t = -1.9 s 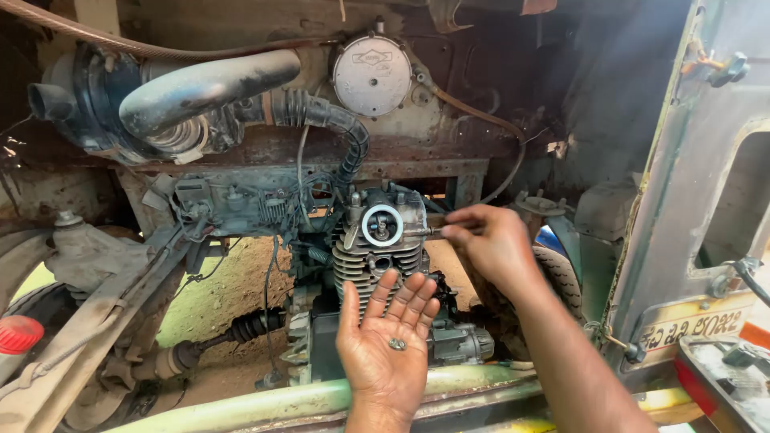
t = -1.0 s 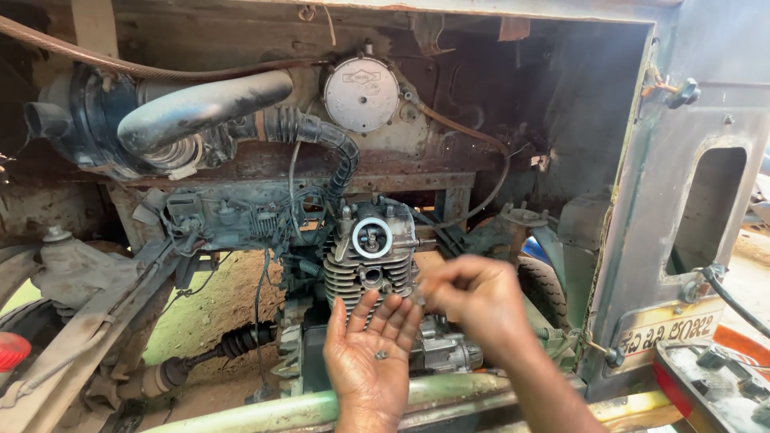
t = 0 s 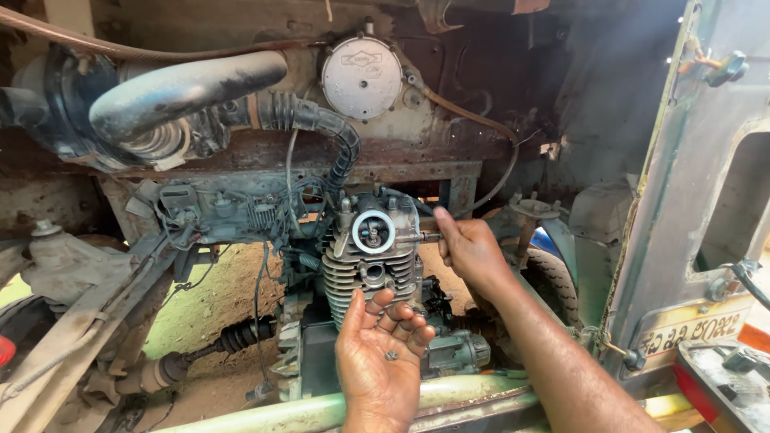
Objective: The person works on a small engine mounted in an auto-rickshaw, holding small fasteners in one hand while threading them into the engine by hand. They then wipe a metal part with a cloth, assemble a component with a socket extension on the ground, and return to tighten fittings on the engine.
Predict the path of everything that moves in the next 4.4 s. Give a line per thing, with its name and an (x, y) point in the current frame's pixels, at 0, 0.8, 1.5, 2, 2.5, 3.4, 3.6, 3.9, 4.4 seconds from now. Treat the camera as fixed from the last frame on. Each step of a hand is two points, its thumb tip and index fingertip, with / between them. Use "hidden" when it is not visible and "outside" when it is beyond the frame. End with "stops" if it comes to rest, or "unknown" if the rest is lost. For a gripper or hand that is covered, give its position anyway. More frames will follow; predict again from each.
small steel nut: (391, 355) (393, 339) (394, 337) (392, 339) (392, 340) (394, 341) stops
left hand: (352, 295)/(387, 297) (359, 283)/(389, 284) (361, 282)/(392, 285) (359, 285)/(391, 287) (360, 284)/(392, 288) (363, 285)/(393, 288) stops
right hand: (441, 215)/(444, 254) (437, 214)/(437, 200) (438, 211)/(434, 198) (450, 206)/(445, 198) stops

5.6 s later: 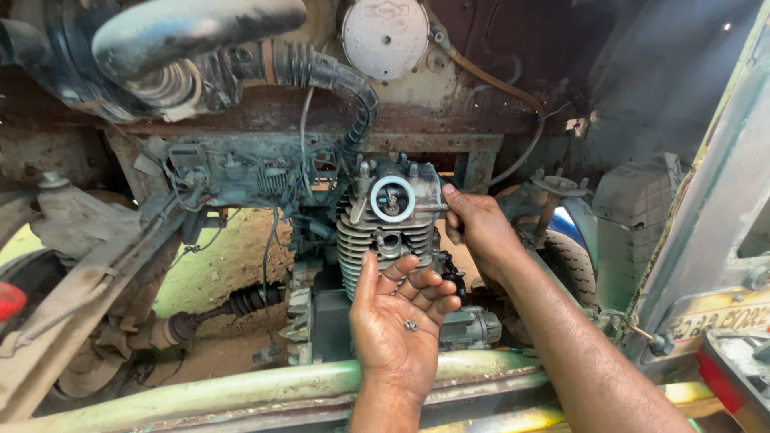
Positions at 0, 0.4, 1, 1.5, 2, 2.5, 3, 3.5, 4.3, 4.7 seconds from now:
small steel nut: (410, 325) (408, 324) hidden hidden (441, 184) (438, 186) (436, 183) (434, 180) hidden hidden
left hand: (362, 260)/(412, 264) (347, 262)/(406, 258) (339, 261)/(404, 246) (361, 277)/(382, 270) (335, 323)/(327, 319) (342, 325)/(333, 320) (338, 329)/(331, 323) (345, 325)/(332, 317) (353, 306)/(347, 306) (356, 308)/(347, 310)
right hand: (449, 190)/(454, 223) (444, 194)/(446, 217) (427, 335)/(404, 315) (487, 226)/(480, 222) (449, 190)/(446, 180) (440, 183)/(436, 187) (438, 163)/(435, 192) (432, 172)/(428, 165) (431, 167)/(426, 160) (430, 169)/(425, 159)

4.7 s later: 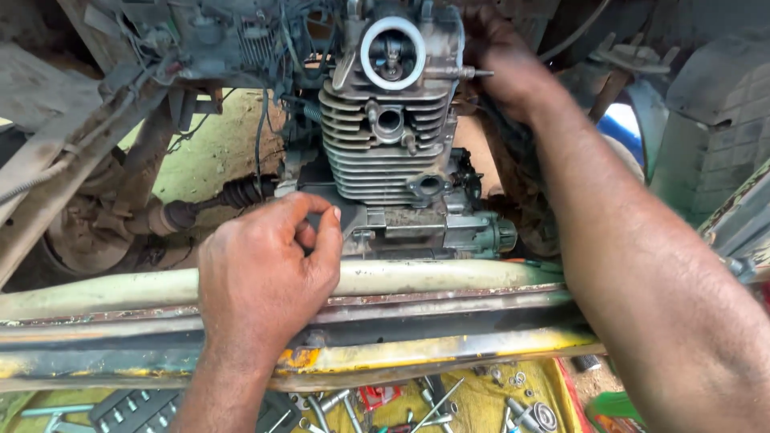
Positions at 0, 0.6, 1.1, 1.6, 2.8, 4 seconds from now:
left hand: (333, 215)/(323, 217) (333, 218)/(322, 220) (327, 232)/(314, 220) (333, 231)/(322, 221) stops
right hand: (456, 28)/(450, 13) (483, 36)/(463, 48) (471, 31)/(469, 6) (455, 36)/(465, 25) (459, 50)/(462, 17) (457, 59)/(450, 43)

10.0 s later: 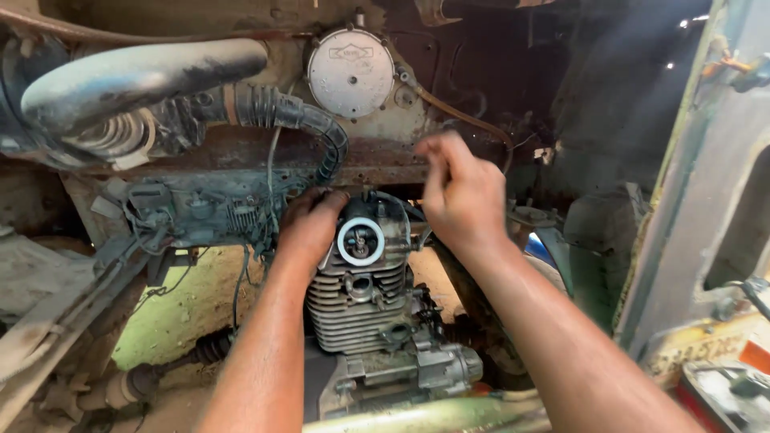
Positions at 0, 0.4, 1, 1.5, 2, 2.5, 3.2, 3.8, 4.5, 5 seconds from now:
small steel spanner: (426, 223) (419, 219) (431, 214) (429, 203) (421, 214) (410, 203) (399, 190) (419, 188) hidden hidden
left hand: (340, 193)/(335, 194) (338, 195)/(336, 195) (346, 196)/(343, 201) (349, 199)/(352, 204) (347, 199)/(349, 204) stops
right hand: (433, 155)/(424, 150) (421, 152)/(425, 145) (428, 192)/(428, 174) (428, 188)/(428, 184) (421, 214)/(418, 208) (428, 218)/(418, 195) (385, 157)/(386, 152) (410, 149)/(410, 162) (413, 209)/(409, 198) (414, 200)/(410, 175)

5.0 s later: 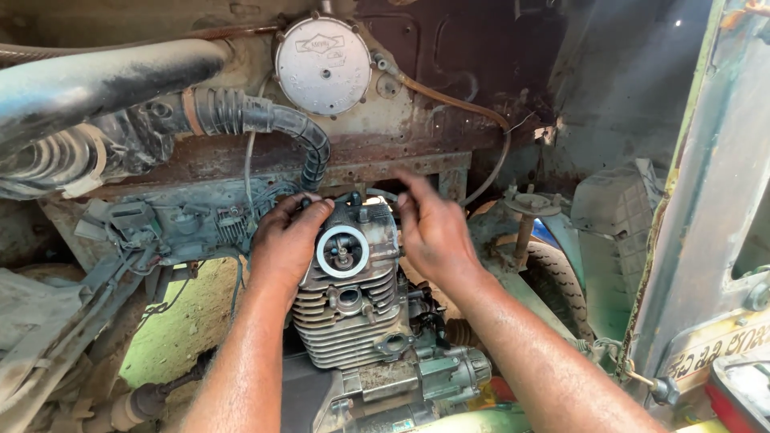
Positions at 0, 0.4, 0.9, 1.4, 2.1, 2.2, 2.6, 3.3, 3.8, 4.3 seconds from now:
small steel nut: (402, 251) (401, 250) (409, 252) stops
small steel spanner: hidden hidden (396, 202) (407, 184) (412, 190) (412, 191) hidden hidden (447, 232) (435, 239)
right hand: (401, 197)/(395, 169) (387, 154)/(391, 143) (390, 110)/(397, 122) (384, 102)/(392, 118) (432, 112)/(438, 149) (422, 109)/(428, 144) (390, 106)/(387, 122) (403, 127)/(407, 132) (490, 105)/(482, 177) (472, 117)/(466, 186)

